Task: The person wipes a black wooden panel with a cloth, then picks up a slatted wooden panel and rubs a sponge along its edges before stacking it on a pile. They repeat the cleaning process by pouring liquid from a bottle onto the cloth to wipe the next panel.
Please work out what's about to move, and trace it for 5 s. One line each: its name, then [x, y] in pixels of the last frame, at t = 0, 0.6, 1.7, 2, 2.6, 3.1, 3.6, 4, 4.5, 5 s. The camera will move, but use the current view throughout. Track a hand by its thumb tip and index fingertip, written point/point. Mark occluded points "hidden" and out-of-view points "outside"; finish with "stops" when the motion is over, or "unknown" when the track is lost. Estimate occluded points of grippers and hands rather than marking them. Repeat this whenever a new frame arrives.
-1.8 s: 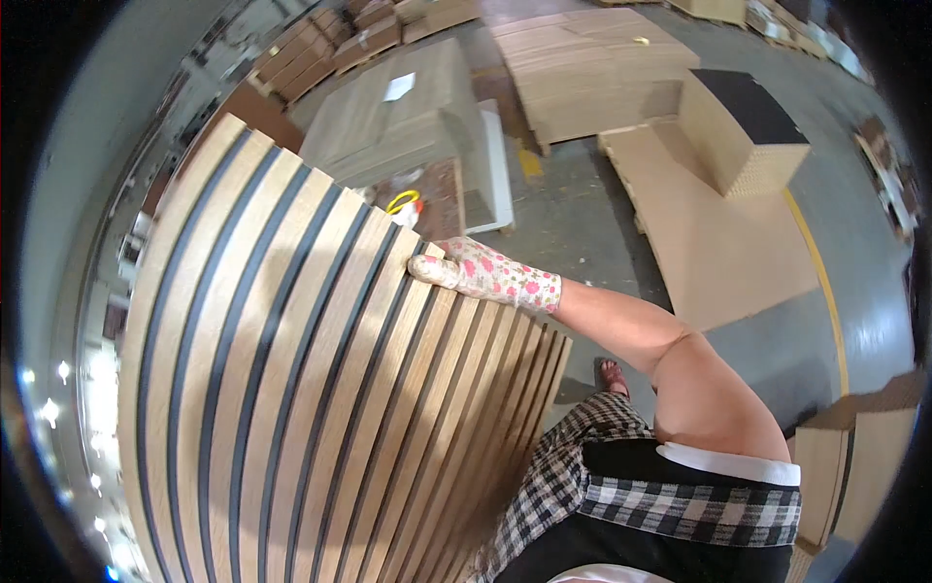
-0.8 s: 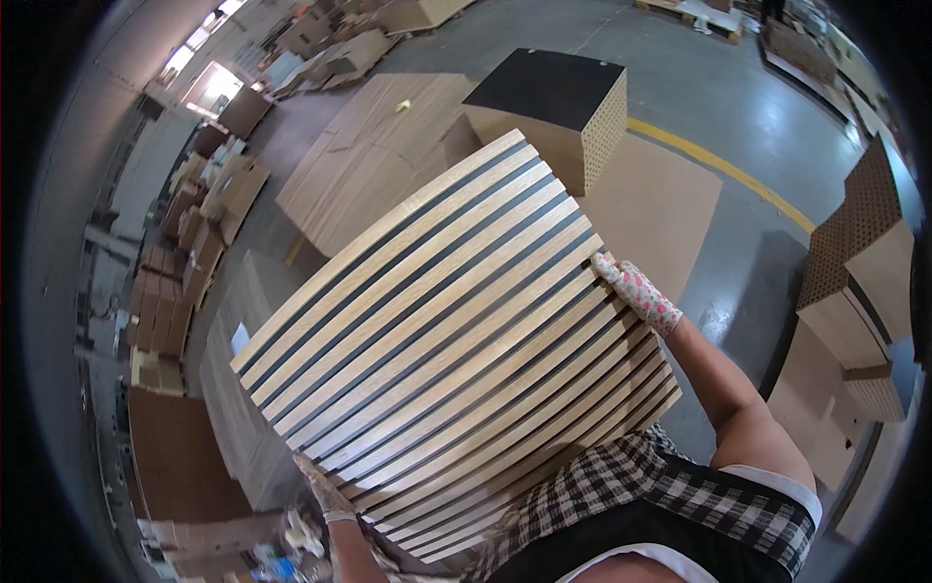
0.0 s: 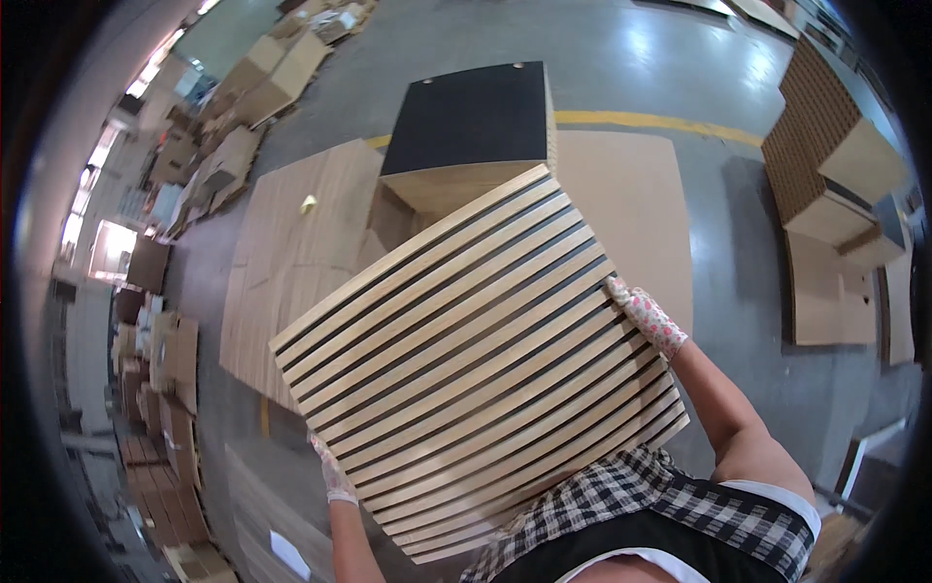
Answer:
slatted wooden panel: [481, 375] [475, 338] [498, 314] [500, 305] [502, 296] [501, 293] [520, 303] [503, 300] [509, 289] [524, 299]
left hand: [316, 436]/[325, 424] [344, 341]/[356, 341] [405, 297]/[414, 299] [413, 285]/[416, 291] [422, 282]/[424, 293] [421, 265]/[423, 271] [431, 288]/[430, 292] [409, 290]/[408, 289] [409, 328]/[414, 337] [400, 307]/[407, 316]
right hand: [611, 280]/[608, 303] [611, 294]/[612, 320] [605, 303]/[607, 319] [594, 296]/[597, 311] [593, 292]/[593, 307] [592, 293]/[592, 305] [591, 289]/[600, 295] [600, 310]/[605, 318] [572, 374]/[576, 381] [561, 366]/[573, 373]

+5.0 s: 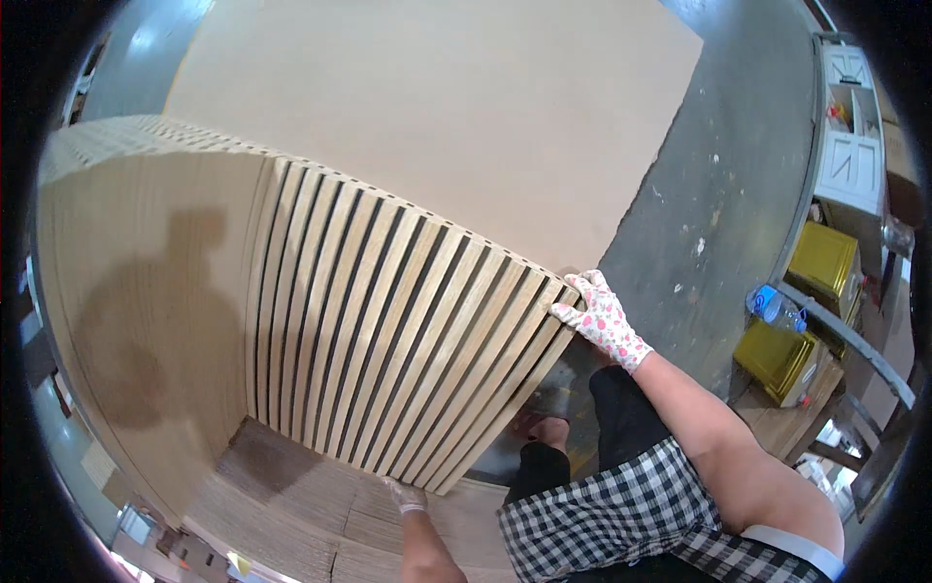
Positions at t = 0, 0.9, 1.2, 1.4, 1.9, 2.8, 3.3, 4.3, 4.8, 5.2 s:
slatted wooden panel: [400, 328] [386, 372] [386, 372] [386, 372] [386, 372] [386, 372] [386, 372] [386, 372] hidden hidden
left hand: [377, 476]/[391, 459] [447, 521]/[453, 515] [516, 558]/[522, 539] [544, 556]/[551, 528] [698, 566]/[687, 529] unknown
right hand: [555, 310]/[570, 280] [634, 352]/[631, 334] [709, 407]/[707, 396] [723, 410]/[716, 404] [824, 412]/[814, 406] unknown

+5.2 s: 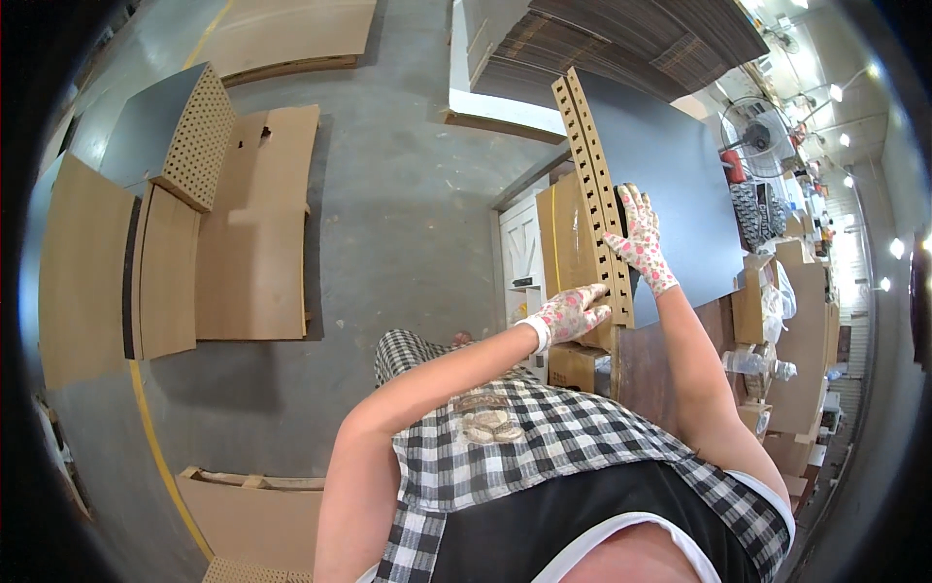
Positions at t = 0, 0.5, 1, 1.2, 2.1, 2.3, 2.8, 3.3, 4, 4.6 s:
black wooden panel with two round holes: [667, 197] [663, 194] [654, 198] [637, 202] [627, 208] [637, 205] [630, 205] [620, 216] [633, 218] [604, 223]
left hand: [606, 310]/[601, 286] [623, 282]/[603, 242] [630, 284]/[592, 246] [616, 281]/[584, 240] [610, 262]/[575, 242] [612, 262]/[573, 244] [595, 240]/[554, 225] [497, 198]/[476, 190] [500, 143]/[483, 157] [472, 131]/[465, 142]
right hand: [607, 235]/[622, 188] [603, 227]/[617, 188] [672, 218]/[678, 207] [702, 227]/[707, 222] [723, 217]/[716, 229] [725, 219]/[719, 235] [724, 230]/[716, 237] [702, 283]/[693, 294] [712, 280]/[689, 279] [709, 286]/[684, 281]

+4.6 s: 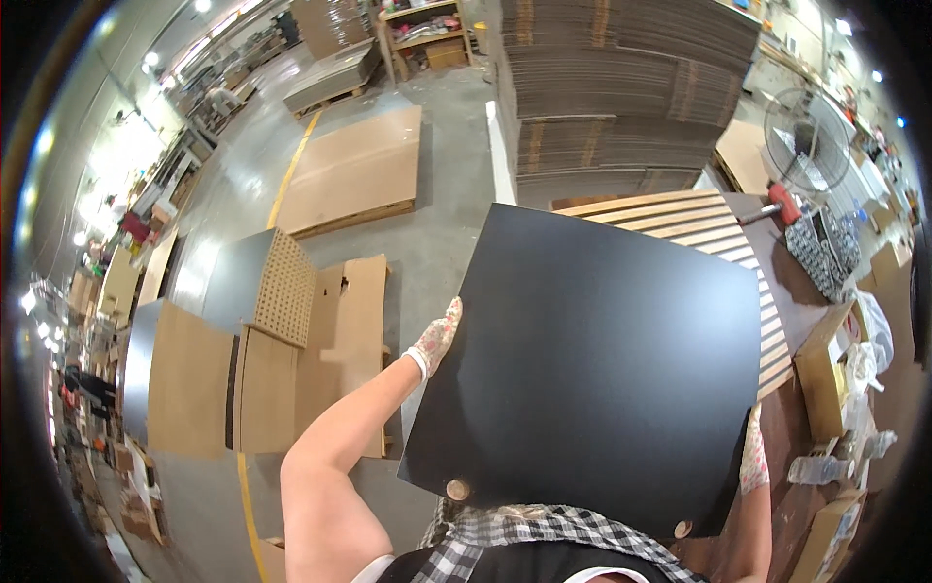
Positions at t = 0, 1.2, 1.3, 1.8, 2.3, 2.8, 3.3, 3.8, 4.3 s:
black wooden panel with two round holes: [600, 367] [340, 567] outside outside outside outside outside outside outside
left hand: [448, 305]/[457, 308] outside outside outside unknown
right hand: [758, 402]/[734, 398] [354, 444]/[373, 429] [316, 482]/[334, 470] outside outside outside outside outside outside

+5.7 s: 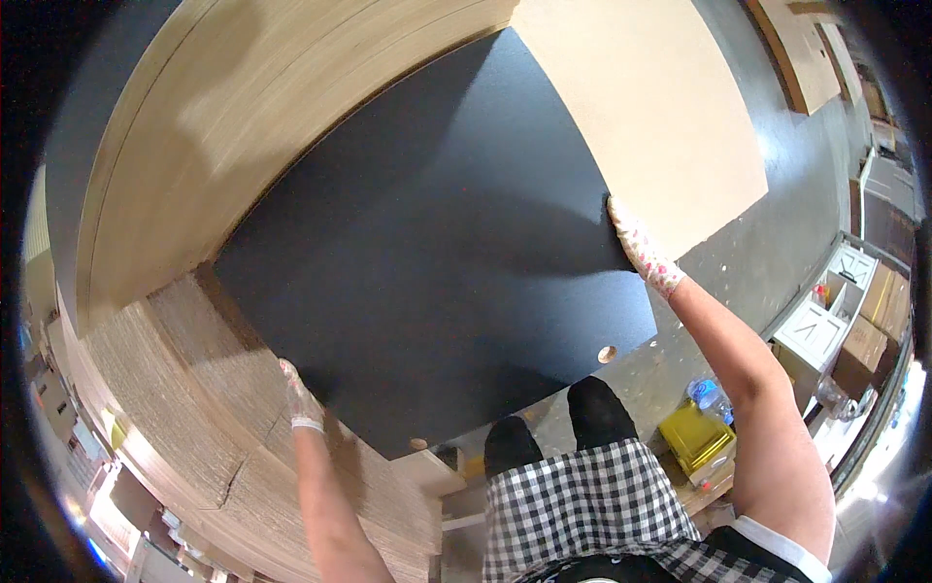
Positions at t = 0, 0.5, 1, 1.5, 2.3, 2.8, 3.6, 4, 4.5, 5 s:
black wooden panel with two round holes: [444, 248] [439, 263] [439, 261] [443, 263] [452, 293] [427, 292] [445, 296] [415, 294] [423, 279] [412, 272]
left hand: [282, 356]/[297, 349] [271, 365]/[288, 356] [262, 372]/[278, 362] [256, 357]/[264, 350] [254, 352]/[276, 344] [248, 344]/[274, 341] [282, 378]/[300, 374] [266, 391]/[287, 387] [253, 366]/[272, 356] [238, 349]/[256, 343]
right hand: [615, 201]/[614, 201] [605, 256]/[622, 235] [574, 251]/[588, 236] [570, 219]/[582, 192] [641, 334]/[630, 326] [613, 331]/[608, 320] [634, 335]/[644, 317] [620, 338]/[630, 320] [595, 238]/[595, 225] [577, 193]/[580, 194]

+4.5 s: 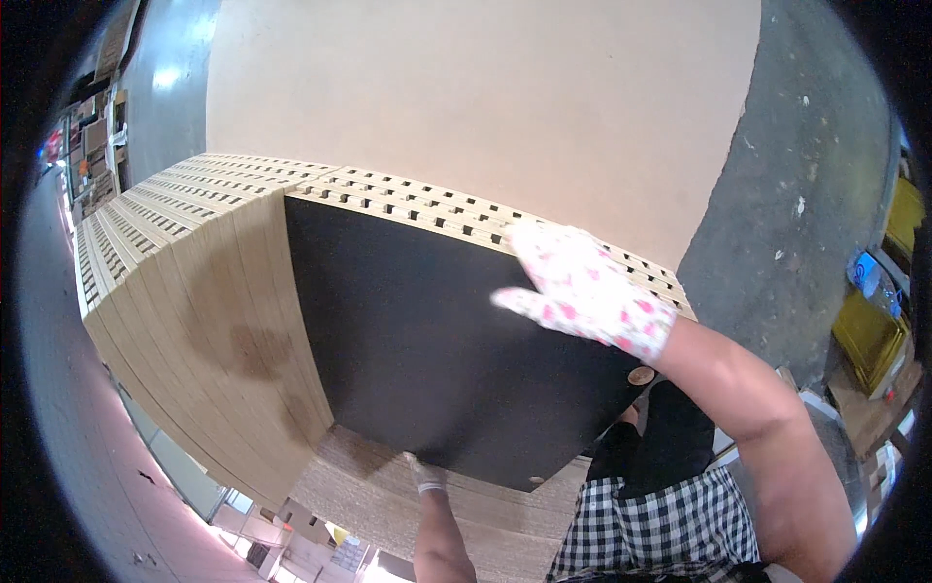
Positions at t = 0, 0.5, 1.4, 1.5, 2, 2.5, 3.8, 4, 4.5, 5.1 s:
black wooden panel with two round holes: [454, 357] [445, 355] [449, 349] [446, 350] [450, 326] [437, 362] [461, 333] [466, 328] [464, 336] [463, 344]
left hand: [400, 450]/[416, 433] [385, 444]/[402, 429] [370, 436]/[395, 421] [370, 438]/[395, 422] [373, 436]/[393, 419] [398, 432]/[412, 421] [529, 443]/[556, 422] [527, 446]/[553, 430] [516, 458]/[516, 444] [520, 458]/[523, 443]
right hand: [506, 298]/[527, 249] [459, 257]/[481, 236] [441, 276]/[471, 227] [438, 276]/[469, 227] [443, 271]/[465, 211] [439, 250]/[482, 221] [480, 183]/[530, 109] [502, 145]/[546, 95] [538, 122]/[571, 128] [533, 165]/[572, 179]

